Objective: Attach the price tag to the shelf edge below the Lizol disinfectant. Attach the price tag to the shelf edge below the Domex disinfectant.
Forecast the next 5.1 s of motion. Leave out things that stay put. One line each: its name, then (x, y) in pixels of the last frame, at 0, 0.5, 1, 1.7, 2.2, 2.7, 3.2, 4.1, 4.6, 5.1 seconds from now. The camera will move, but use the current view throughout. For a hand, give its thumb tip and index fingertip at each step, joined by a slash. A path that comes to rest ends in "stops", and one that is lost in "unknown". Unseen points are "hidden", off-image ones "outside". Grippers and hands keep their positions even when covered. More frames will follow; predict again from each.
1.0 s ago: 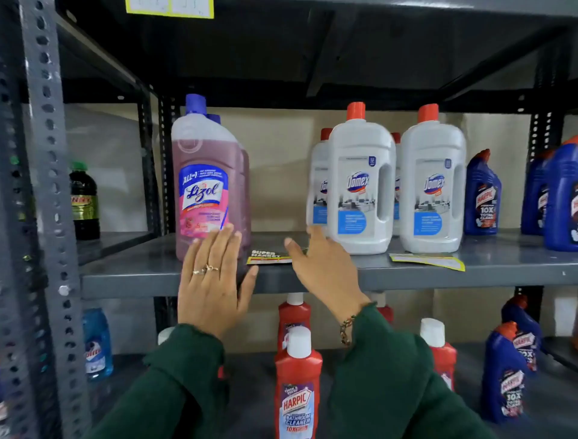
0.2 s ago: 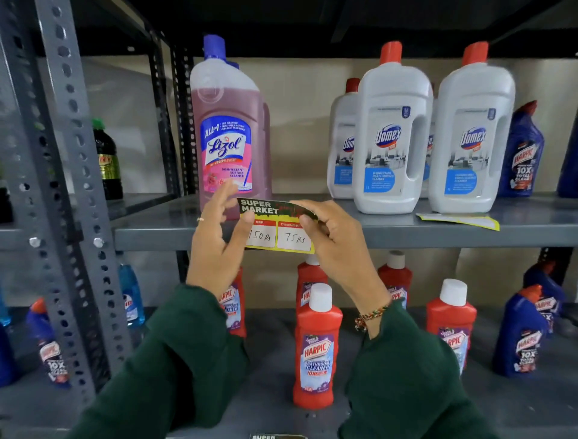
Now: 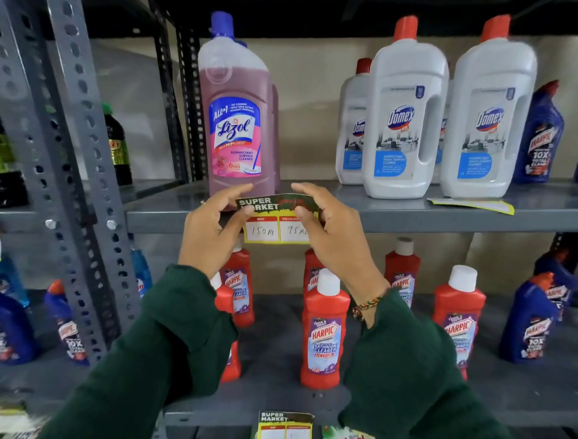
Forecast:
yellow price tag marked 150/75: (275, 220) (251, 234) (251, 253) (250, 236) stops
yellow price tag marked 200/160: (471, 205) (471, 205) (471, 205) (471, 205) (471, 205) (471, 205) (471, 205) (472, 215) (459, 245) (456, 237)
left hand: (252, 206)/(256, 189) (232, 212)/(238, 212) (240, 234)/(238, 233) (239, 212)/(237, 213) (243, 207)/(240, 209) (235, 200)/(239, 201) (206, 190)/(216, 161) (454, 199)/(437, 173) (455, 223)/(432, 230) (453, 212)/(433, 220)
right hand: (301, 207)/(292, 190) (274, 215)/(274, 218) (266, 230)/(275, 234) (265, 214)/(277, 218) (254, 205)/(282, 200) (277, 203)/(283, 204) (358, 193)/(344, 168) (492, 205)/(490, 181) (472, 225)/(473, 225) (471, 216)/(473, 222)

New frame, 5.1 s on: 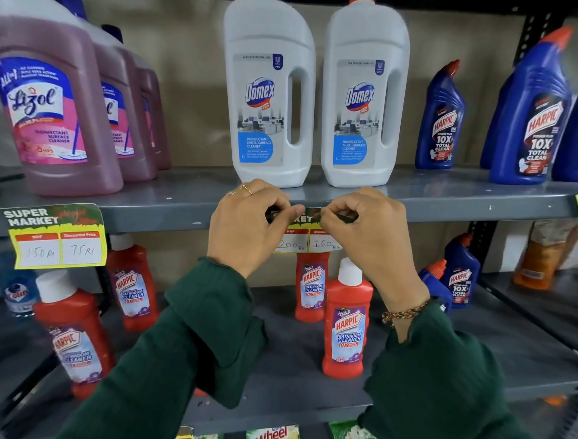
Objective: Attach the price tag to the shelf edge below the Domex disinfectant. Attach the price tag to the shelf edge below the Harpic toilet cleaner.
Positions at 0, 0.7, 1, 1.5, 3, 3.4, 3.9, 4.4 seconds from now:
yellow price tag marked 200/160: (308, 232) (311, 228) (310, 228) (309, 227) (331, 230) stops
left hand: (302, 204)/(288, 213) (298, 200)/(288, 194) (290, 197)/(290, 194) (270, 203)/(277, 185) (576, 207)/(560, 207) (570, 209)/(561, 214) (565, 206)/(559, 218) (564, 196)/(559, 205)
right hand: (324, 208)/(329, 214) (319, 201)/(344, 197) (331, 196)/(342, 196) (352, 200)/(345, 198) outside outside outside outside

